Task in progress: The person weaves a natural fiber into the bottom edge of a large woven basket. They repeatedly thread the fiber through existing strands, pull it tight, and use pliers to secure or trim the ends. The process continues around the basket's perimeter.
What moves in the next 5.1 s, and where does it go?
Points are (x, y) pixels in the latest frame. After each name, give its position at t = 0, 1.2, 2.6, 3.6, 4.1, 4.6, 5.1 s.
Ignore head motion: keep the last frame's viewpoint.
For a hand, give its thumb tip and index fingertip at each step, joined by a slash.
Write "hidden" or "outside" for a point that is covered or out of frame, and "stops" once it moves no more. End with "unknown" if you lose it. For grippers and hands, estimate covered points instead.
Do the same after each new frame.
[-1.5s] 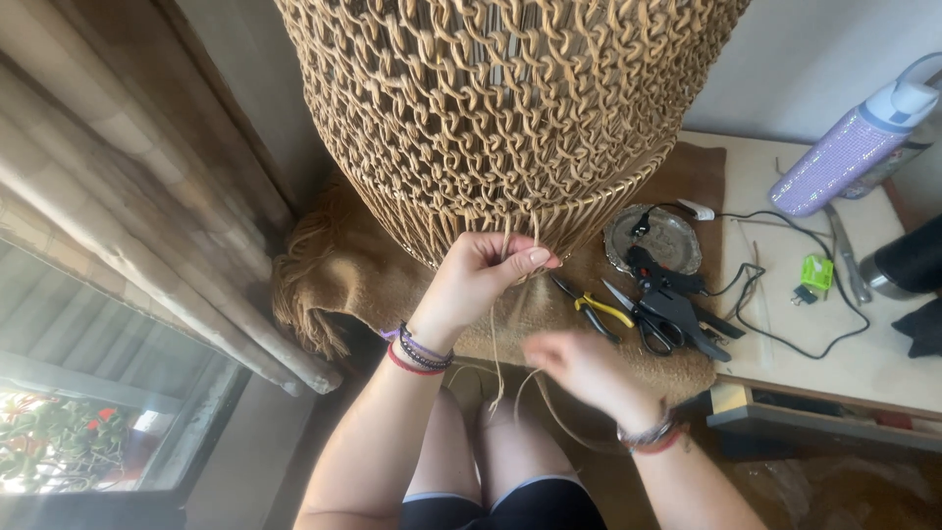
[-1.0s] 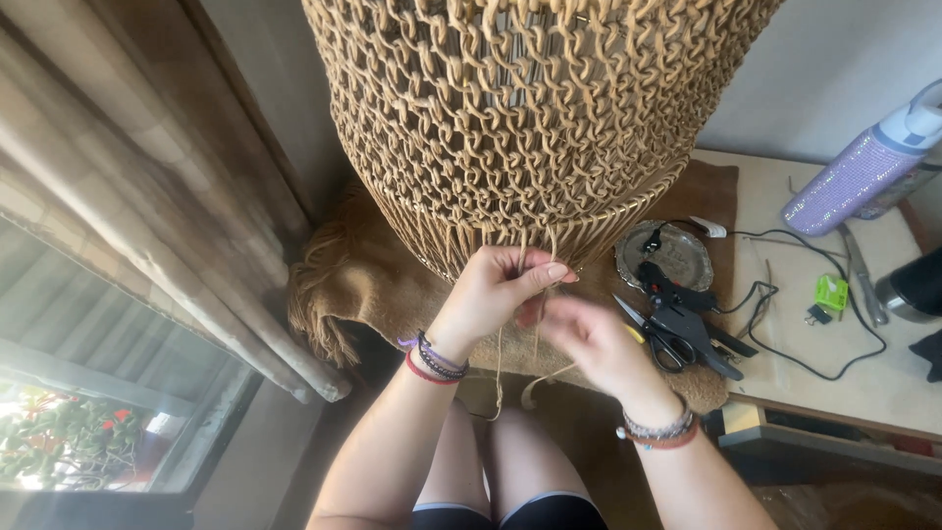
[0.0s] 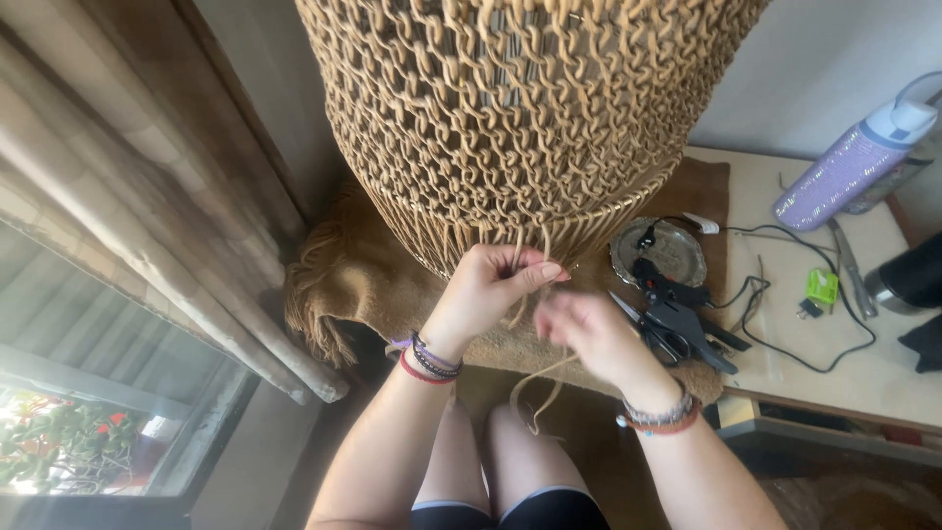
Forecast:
tan fiber cord: (530, 317) (537, 315) (613, 321) (571, 274) (568, 293) (579, 230) (614, 222)
left hand: (562, 273)/(561, 278) (561, 269)/(565, 276) (531, 286)/(526, 296) (553, 308)/(544, 302) (522, 286)/(506, 291) (516, 284)/(506, 300) (504, 270)/(495, 301)
right hand: (543, 305)/(541, 334) (533, 306)/(536, 335) (751, 333)/(749, 276) (611, 214)/(593, 241) (552, 231)/(535, 213) (617, 234)/(599, 248) (674, 250)/(688, 217)

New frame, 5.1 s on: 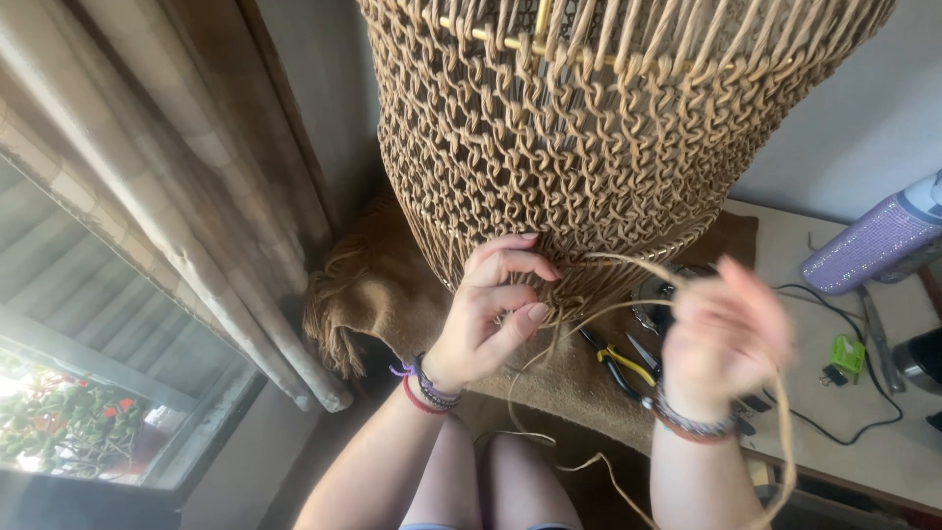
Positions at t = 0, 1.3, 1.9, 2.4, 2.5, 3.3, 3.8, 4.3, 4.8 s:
tan fiber cord: (655, 269) (663, 311) (654, 310) (657, 310) (659, 309) (688, 329) (727, 302) (680, 285) (641, 304)
left hand: (541, 306)/(526, 334) (523, 323)/(534, 345) (550, 340)/(543, 331) (542, 357)/(540, 332) (538, 356)/(536, 335) (537, 348)/(506, 366) (520, 343)/(488, 360) (529, 337)/(510, 359) (489, 339)/(504, 371)
right hand: (711, 303)/(730, 273) (589, 394)/(580, 327) (625, 349)/(611, 318) (646, 351)/(620, 308) (627, 369)/(594, 345) (650, 272)/(627, 261) (699, 273)/(666, 268) (757, 299)/(740, 300) (593, 265)/(589, 257)

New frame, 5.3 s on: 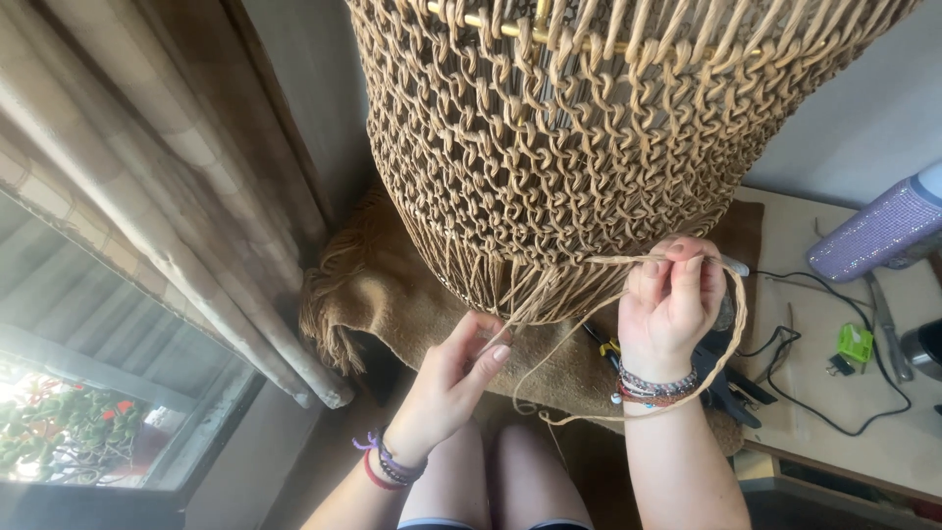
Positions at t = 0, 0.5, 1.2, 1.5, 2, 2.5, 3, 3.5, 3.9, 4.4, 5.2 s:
tan fiber cord: (706, 261) (650, 303) (600, 270) (627, 280) (663, 316) (702, 357) (694, 316) (574, 332) (568, 334) (576, 362) (565, 366)
left hand: (506, 350)/(501, 345) (560, 374)/(546, 369) (528, 384)/(519, 378) (536, 386)/(526, 381) (555, 391)/(549, 366) (563, 329)/(558, 304) (558, 292)/(562, 299) (546, 274)/(510, 248) (604, 357)/(574, 345) (563, 351)/(587, 365) (561, 399)/(568, 398)
right hand: (692, 251)/(672, 260) (604, 260)/(598, 248) (632, 271)/(609, 276) (602, 293)/(620, 253) (602, 283)/(602, 263) (594, 285)/(592, 250) (689, 327)/(633, 340) (588, 394)/(587, 400) (563, 421)/(548, 418) (634, 352)/(609, 341) (576, 334)/(564, 334)

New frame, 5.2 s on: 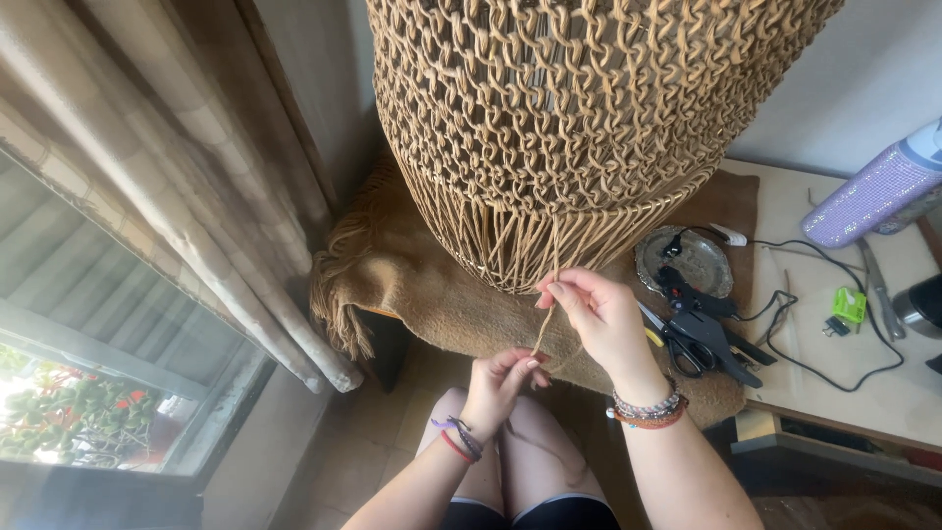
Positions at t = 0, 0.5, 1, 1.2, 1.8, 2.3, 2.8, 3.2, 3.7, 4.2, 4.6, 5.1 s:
tan fiber cord: (545, 324) (574, 353) (584, 356) (574, 338) (574, 220) (568, 214) (572, 209) (585, 211) (591, 217) (575, 241) (558, 254) (573, 251)
left hand: (542, 360)/(549, 359) (545, 382)/(535, 374) (569, 380)/(569, 400) (569, 362)/(589, 396) (554, 217)/(552, 218) (570, 184)/(550, 182) (572, 184)/(569, 178) (579, 201)/(579, 189) (585, 208)/(587, 195) (580, 278)/(579, 269) (529, 276)/(545, 265) (556, 255)/(565, 298)
right hand: (551, 287)/(541, 287) (577, 326)/(576, 330) (585, 329)/(578, 331) (580, 348)/(571, 350) (590, 217)/(586, 215) (571, 223)/(575, 218) (565, 224)/(571, 217) (564, 222)/(570, 222) (570, 224)/(578, 230) (578, 230)/(574, 224) (572, 228)/(579, 227) (622, 228)/(630, 219)

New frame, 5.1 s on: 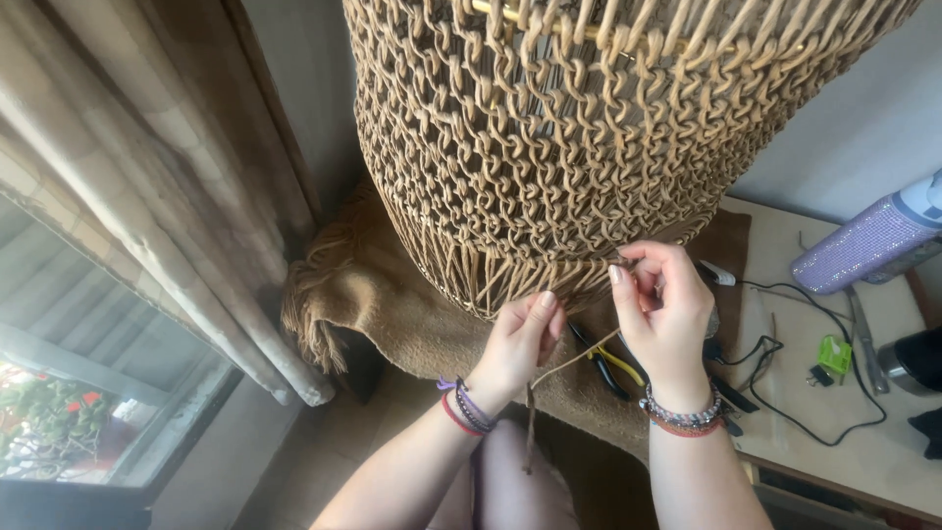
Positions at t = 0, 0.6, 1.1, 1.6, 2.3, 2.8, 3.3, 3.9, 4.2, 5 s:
tan fiber cord: (567, 287) (540, 346) (532, 348) (528, 340) (534, 332) (534, 333) (554, 333) (562, 337) (538, 340) (531, 335)
left hand: (547, 290)/(558, 335) (570, 379)/(553, 390) (539, 391)/(534, 360) (515, 371)/(516, 384) (542, 343)/(551, 348) (527, 341)/(541, 338) (581, 399)/(540, 360) (561, 370)/(550, 350) (547, 371)/(534, 369) (531, 346)/(538, 353)
right hand: (619, 265)/(626, 255) (584, 339)/(595, 290) (558, 335)/(545, 321) (533, 298)/(529, 300) (551, 284)/(550, 284) (549, 295)/(550, 295) (559, 316)/(557, 317) (563, 325)/(559, 324) (536, 304)/(532, 302) (546, 282)/(545, 283)

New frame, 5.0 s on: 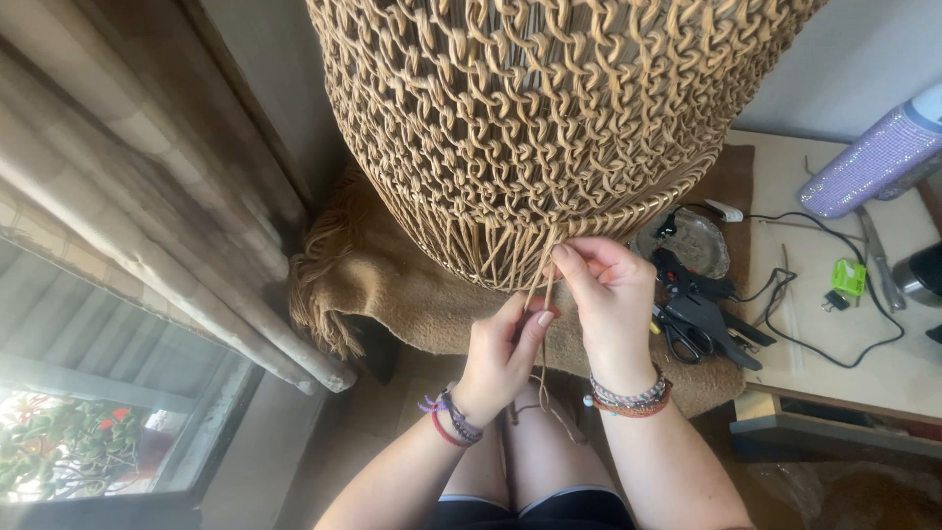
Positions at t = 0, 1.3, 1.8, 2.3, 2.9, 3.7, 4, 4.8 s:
tan fiber cord: (542, 299) (553, 287) (551, 287) (546, 282) (544, 310) (556, 323) (574, 325) (557, 327)
yellow and black pliers: hidden (681, 310) (649, 282) (643, 267) (648, 345) (632, 318) stops
left hand: (543, 310)/(552, 315) (557, 297)/(565, 293) (553, 290)/(559, 284) (549, 286)/(555, 279) (562, 321)/(575, 342) (576, 318)/(594, 345) (562, 322)/(607, 326) (574, 340)/(570, 392)
right hand: (552, 243)/(550, 243) (685, 355)/(689, 326) (692, 335)/(701, 277) (701, 308)/(707, 291) (656, 356)/(641, 321) (602, 377)/(596, 371) (615, 431)/(624, 454) (594, 376)/(567, 365)

